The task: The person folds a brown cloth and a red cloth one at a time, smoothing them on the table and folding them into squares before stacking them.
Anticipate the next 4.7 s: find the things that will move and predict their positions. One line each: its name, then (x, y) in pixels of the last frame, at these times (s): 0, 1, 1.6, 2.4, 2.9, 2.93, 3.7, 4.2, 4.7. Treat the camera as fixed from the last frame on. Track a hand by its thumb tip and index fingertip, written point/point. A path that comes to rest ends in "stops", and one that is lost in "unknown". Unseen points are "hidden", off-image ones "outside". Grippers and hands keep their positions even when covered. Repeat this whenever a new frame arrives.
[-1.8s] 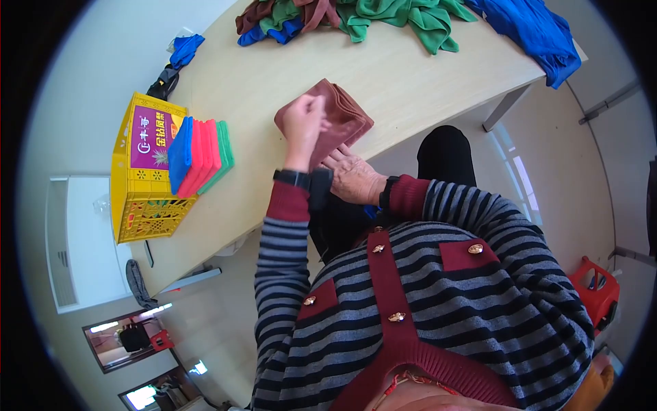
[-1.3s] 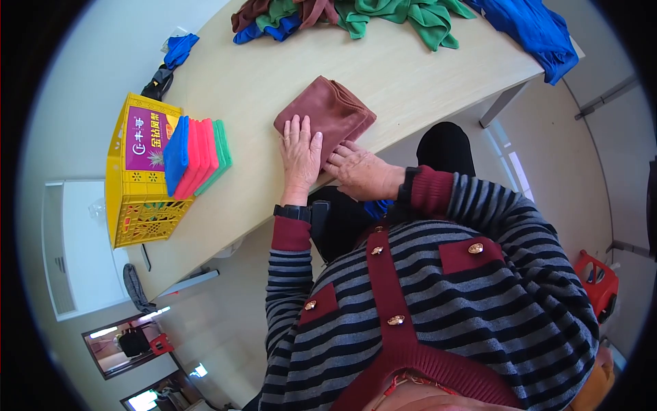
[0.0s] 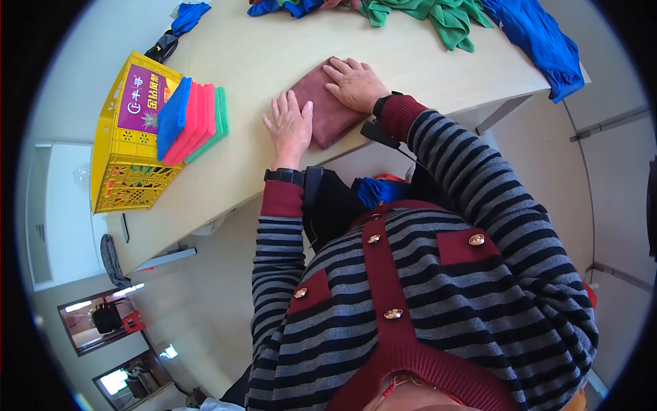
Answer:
left hand: (313, 105)/(293, 92) (326, 130)/(310, 111) (323, 129)/(309, 109) unknown
right hand: (328, 85)/(327, 65) (302, 124)/(298, 98) (352, 81)/(351, 59) (326, 83)/(324, 64) (324, 101)/(322, 79) (322, 102)/(320, 80) (347, 116)/(346, 92) (333, 110)/(334, 90) (328, 114)/(327, 88)

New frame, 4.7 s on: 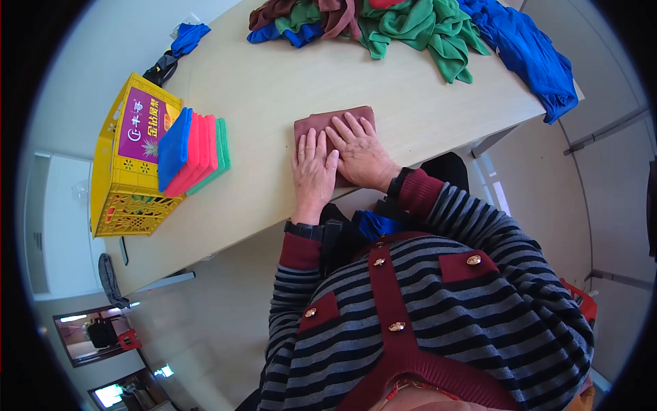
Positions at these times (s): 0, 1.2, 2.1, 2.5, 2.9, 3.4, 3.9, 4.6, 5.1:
left hand: (336, 152)/(321, 132) outside/(397, 358) (311, 158)/(332, 170) (359, 178)/(373, 176) (318, 141)/(311, 130) (313, 169)/(302, 149) (344, 187)/(335, 164) (338, 151)/(317, 129) (322, 205)/(306, 192)
right hand: (333, 156)/(331, 127) (330, 159)/(328, 130) (326, 151)/(324, 130) (318, 222)/(313, 202) (329, 154)/(324, 128) (349, 127)/(349, 106) (329, 140)/(328, 114) (341, 135)/(340, 110) (336, 133)/(331, 108)

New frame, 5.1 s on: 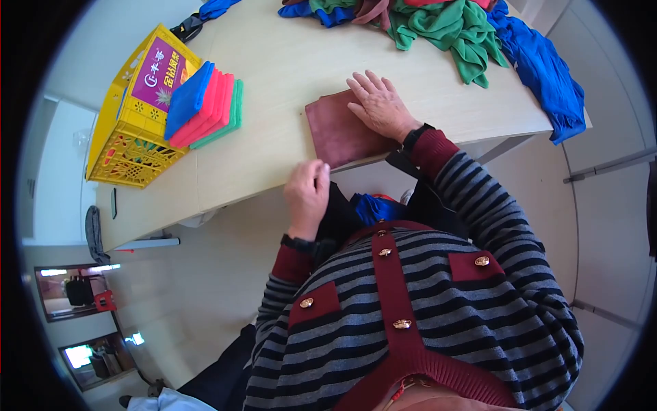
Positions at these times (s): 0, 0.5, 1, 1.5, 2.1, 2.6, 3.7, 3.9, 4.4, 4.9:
brown cloth: (347, 127) (315, 169) (172, 95) (184, 89) (180, 100) stops
red cloth: (436, 2) (436, 2) (436, 2) (436, 2) (436, 2) (436, 2) outside outside (400, 65) (372, 96)
left hand: (329, 170)/(315, 155) (304, 183)/(306, 172) (141, 108)/(147, 95) (161, 106)/(166, 102) (173, 130)/(177, 130) (565, 373)/(582, 342) (321, 140)/(323, 138) (321, 137)/(323, 136) (319, 142)/(312, 130) (301, 119)/(295, 106)
right hand: (354, 105)/(354, 81) (324, 146)/(326, 121) (360, 137)/(358, 114) unknown

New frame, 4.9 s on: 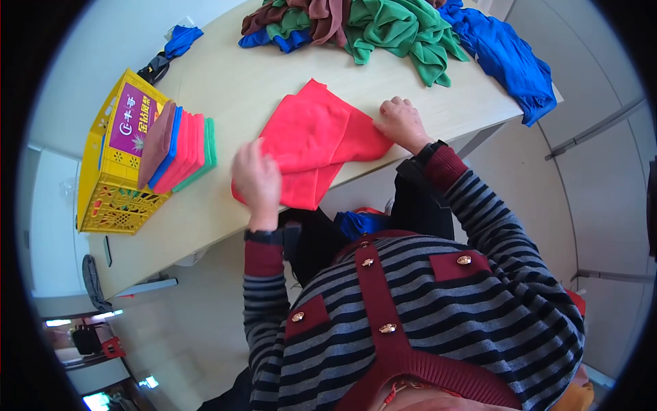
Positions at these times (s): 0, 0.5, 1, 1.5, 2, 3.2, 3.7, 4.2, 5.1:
red cloth: (310, 142) (289, 151) (289, 162) (274, 166) (262, 83) (294, 150) (295, 156) (295, 155) (300, 144)
left hand: (269, 153)/(262, 142) (337, 117)/(337, 120) (218, 166)/(226, 163) (110, 201)/(119, 190) (89, 147)/(95, 141) (213, 236)/(219, 237) (216, 228)/(219, 228) (218, 228)/(222, 228) (222, 224)/(226, 225)
right hand: (379, 122)/(385, 110) (378, 135)/(383, 131) (385, 116)/(385, 116) (454, 27)/(440, 23) outside (465, 116)/(460, 112) (464, 111)/(457, 106) stops

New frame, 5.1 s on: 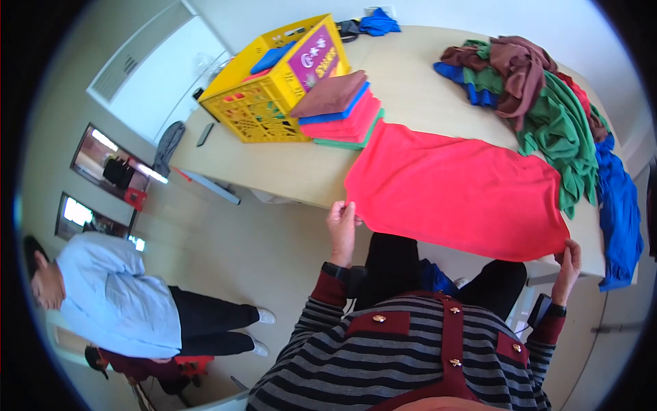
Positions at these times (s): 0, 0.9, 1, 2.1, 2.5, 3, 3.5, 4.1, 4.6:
red cloth: (460, 192) (470, 197) (481, 188) (488, 188) (478, 195) (480, 194) (479, 194) (496, 185) (522, 191)
left hand: (352, 201)/(354, 204) (429, 182)/(424, 186) (469, 200)/(464, 198) (474, 215)/(479, 210) outside (288, 410)/outside (444, 332)/(455, 334) (432, 239)/(432, 230) (409, 157)/(405, 145)
right hand: (569, 247)/(567, 241) (505, 206)/(500, 199) (486, 204)/(482, 194) (480, 221)/(472, 207) (491, 222)/(491, 217) (490, 221)/(490, 216) (494, 213)/(492, 207) (544, 138)/(537, 134) (602, 123)/(594, 115)

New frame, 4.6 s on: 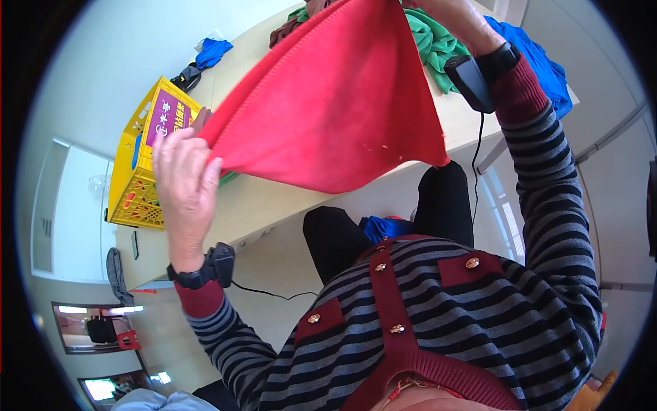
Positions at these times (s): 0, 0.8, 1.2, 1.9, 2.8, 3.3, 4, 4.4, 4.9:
red cloth: (334, 108) (320, 110) (299, 129) (338, 85) (335, 135) (334, 132) (338, 138) (332, 138) (332, 138)
left hand: (223, 161)/(210, 156) (174, 154)/(165, 159) (169, 138)/(168, 137) (259, 76)/(260, 73) (299, 201)/(298, 195) (290, 194)/(290, 191) (296, 207)/(296, 202) (311, 152)/(298, 136) (289, 157)/(274, 144)
right hand: outside (397, 4)/(384, 4) (369, 43)/(359, 44) (362, 121)/(353, 111) (393, 157)/(387, 145) (408, 140)/(403, 134) (414, 137)/(407, 132) (340, 139)/(339, 115) (372, 116)/(375, 98)

